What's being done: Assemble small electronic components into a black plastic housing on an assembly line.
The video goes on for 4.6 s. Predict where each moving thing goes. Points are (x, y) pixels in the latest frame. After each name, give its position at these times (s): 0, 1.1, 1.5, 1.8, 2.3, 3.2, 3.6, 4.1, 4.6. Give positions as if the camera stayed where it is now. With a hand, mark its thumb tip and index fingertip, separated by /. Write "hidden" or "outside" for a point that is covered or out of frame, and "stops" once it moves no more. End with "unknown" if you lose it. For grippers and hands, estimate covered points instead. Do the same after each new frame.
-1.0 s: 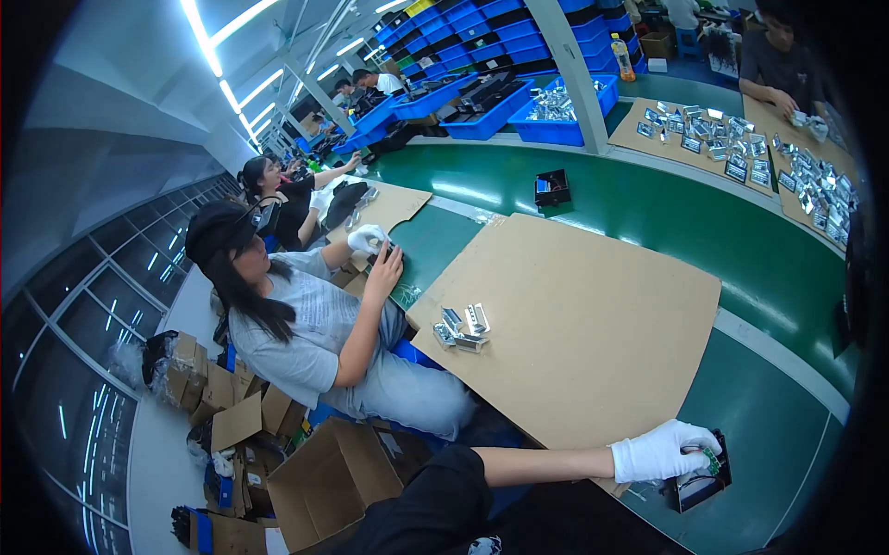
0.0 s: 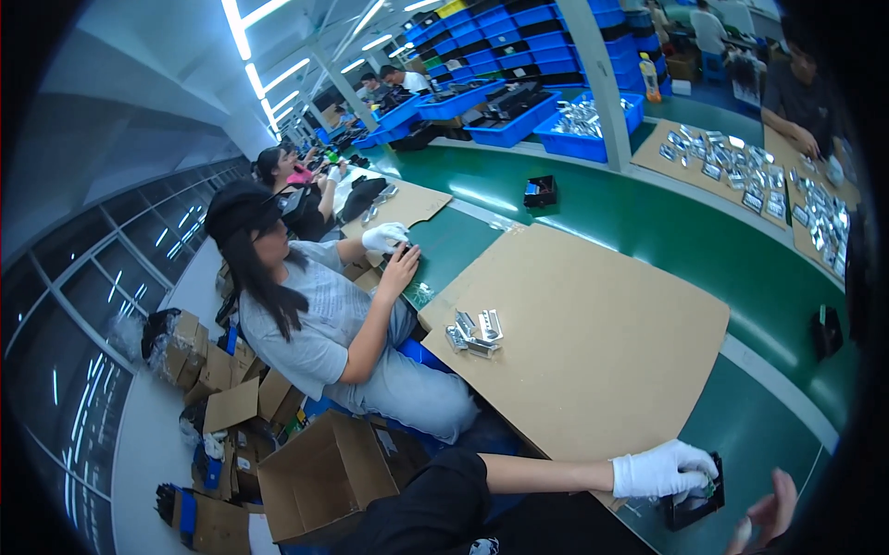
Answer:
black plastic housing: (693, 494) (695, 488) (679, 510) (684, 498) (692, 484) (704, 485) stops
silver reflector: hidden hidden hidden hidden hidden (642, 419) (665, 440) (678, 488) (687, 487)
small green wired circuit board: (706, 487) (694, 496) (689, 499) (699, 491) (692, 494) (682, 495) (685, 491) (682, 497) (688, 501)
left hand: (697, 479)/(705, 481) (688, 483)/(702, 472) (675, 508)/(705, 491) (683, 514)/(703, 497) (668, 490)/(688, 467) (631, 444)/(639, 428) (648, 461)/(648, 452) (666, 500)/(657, 493) (667, 504)/(661, 495)
right hand: (745, 507)/(773, 474) (701, 501)/(708, 490) (699, 497)/(723, 470) (702, 506)/(709, 492) (680, 516)/(681, 508) (688, 510)/(685, 504) (687, 508)/(687, 501) (683, 516)/(686, 507) (687, 518)/(691, 506)

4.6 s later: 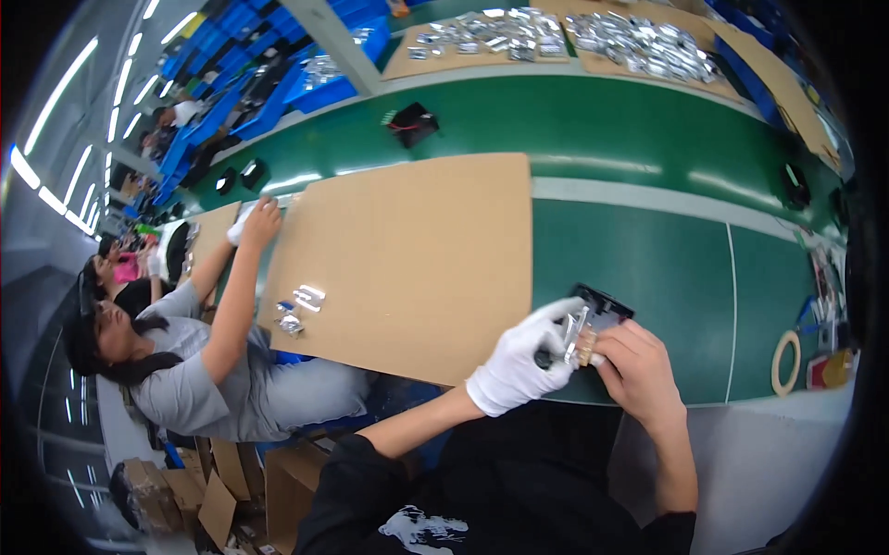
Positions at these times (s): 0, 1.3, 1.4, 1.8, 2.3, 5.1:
black plastic housing: (597, 319) (607, 322) (608, 322) (599, 324) (593, 326) (508, 112)
black plastic housing: (795, 185) (795, 185) (795, 185) (795, 185) (795, 185) (624, 141)
silver reflector: (574, 334) (589, 313) (590, 312) (586, 315) (586, 318) (505, 115)
small green wired circuit board: (586, 345) (588, 322) (588, 321) (588, 319) (595, 319) hidden
left hand: (566, 359)/(549, 356) (565, 361)/(578, 282) (566, 359)/(578, 282) (578, 313)/(583, 282) (585, 308)/(594, 283) (632, 169)/(613, 125)
right hand: (600, 360)/(592, 349) (598, 337)/(595, 324) (597, 337)/(595, 324) (601, 336)/(595, 327) (607, 333)/(606, 332) unknown

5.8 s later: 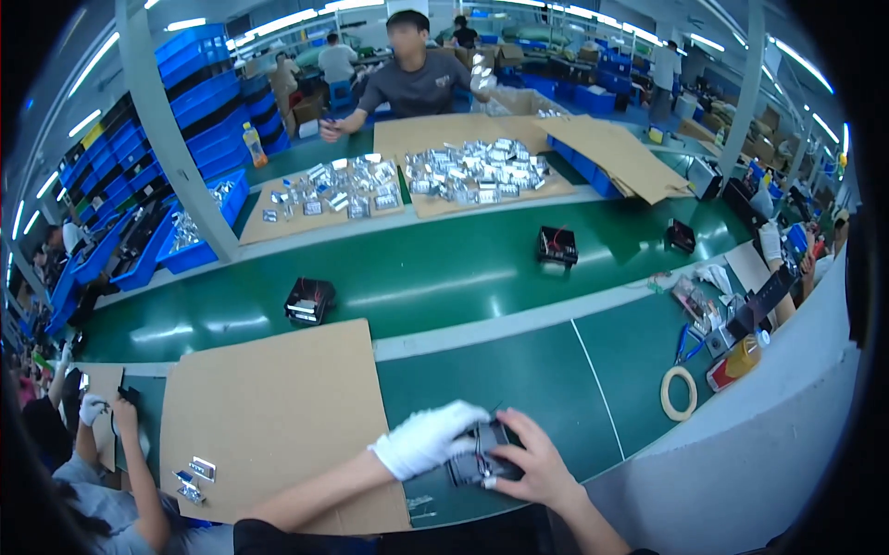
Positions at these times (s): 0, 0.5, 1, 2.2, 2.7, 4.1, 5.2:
black plastic housing: (481, 452) (474, 468) (457, 460) (503, 448) (485, 454) (502, 447) (468, 462)
small green wired circuit board: hidden hidden (418, 442) (493, 446) (506, 458) hidden (493, 469)
left hand: (469, 439)/(482, 415) (456, 472)/(456, 438) (426, 452)/(421, 431) (478, 456)/(485, 443) (484, 471)/(494, 464) (510, 481)/(515, 458) (216, 476)/(206, 461)
right hand: (491, 475)/(498, 452) (473, 493)/(484, 478) (467, 490)/(473, 472) (506, 463)/(509, 451) (500, 468)/(513, 445) (508, 430)/(518, 409) (501, 479)/(499, 477)

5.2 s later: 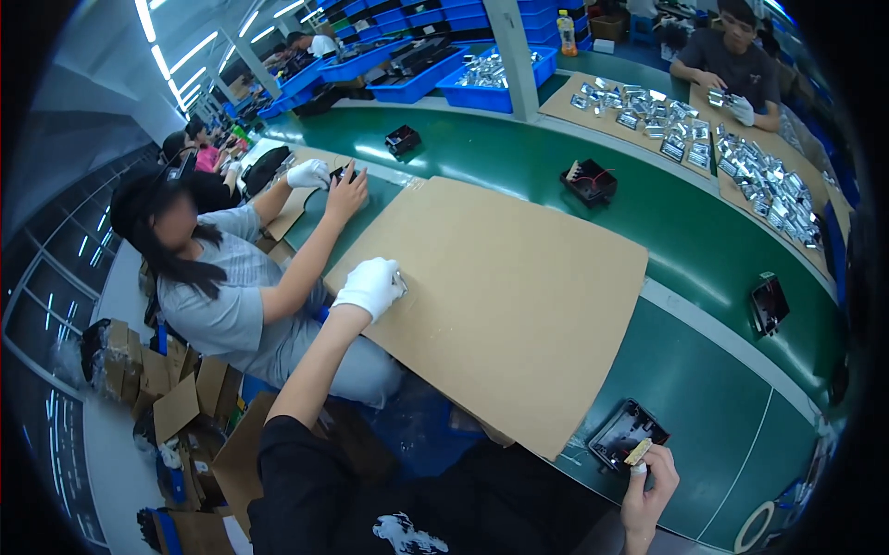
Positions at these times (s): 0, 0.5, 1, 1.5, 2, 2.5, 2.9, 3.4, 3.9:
black plastic housing: (626, 437) (626, 437) (626, 437) (626, 437) (635, 434) (647, 435) (654, 435) (647, 438) (651, 429)
silver reflector: (397, 282) (607, 405) (636, 436) (666, 439) (662, 427) (674, 431) (681, 428) (664, 435) (661, 423)
small green wired circuit board: (638, 452) (626, 444) (619, 444) (623, 444) (626, 434) (631, 438) (634, 435) (631, 430) hidden
left hand: (396, 289)/(394, 271) (565, 425)/(583, 410) (593, 457)/(600, 443) (600, 476)/(629, 422) (583, 463)/(635, 400) (594, 462)/(640, 402) (604, 458)/(642, 406) (631, 421)/(646, 401) (632, 419)/(654, 382)
right hand: (635, 467)/(634, 463) (631, 462)/(629, 454) (627, 466)/(627, 455) (631, 462)/(631, 450) (628, 452)/(631, 441) (635, 454)/(637, 443) (637, 449)/(638, 438) (638, 447)/(636, 435) (639, 442)/(639, 438)

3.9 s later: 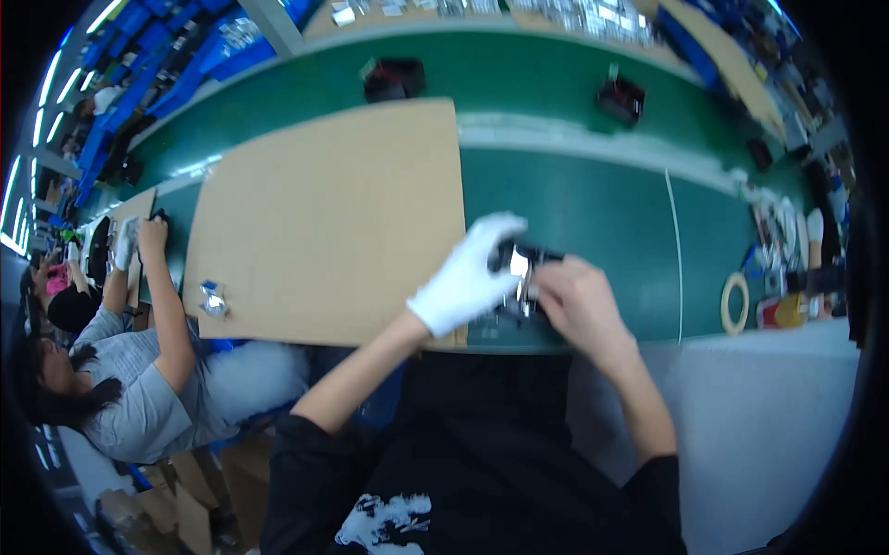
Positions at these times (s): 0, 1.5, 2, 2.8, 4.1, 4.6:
black plastic housing: (525, 279) (248, 90) stops
black plastic housing: (621, 99) (583, 263) (576, 266) (554, 278) (542, 263) (537, 266)
silver reflector: (520, 269) outside stops
small green wired circuit board: (613, 71) (613, 71) (569, 247) (555, 277) hidden (549, 277)
left hand: (521, 273)/(523, 228) (576, 246)/(577, 229) (556, 263)/(563, 243) (525, 271)/(533, 255) (549, 278)/(555, 254) (456, 268)/(443, 214)
right hand: (544, 291)/(542, 287) (562, 302)/(575, 265) (566, 288)/(581, 266) (558, 277)/(558, 267) (554, 296)/(546, 270) (560, 298)/(557, 295)

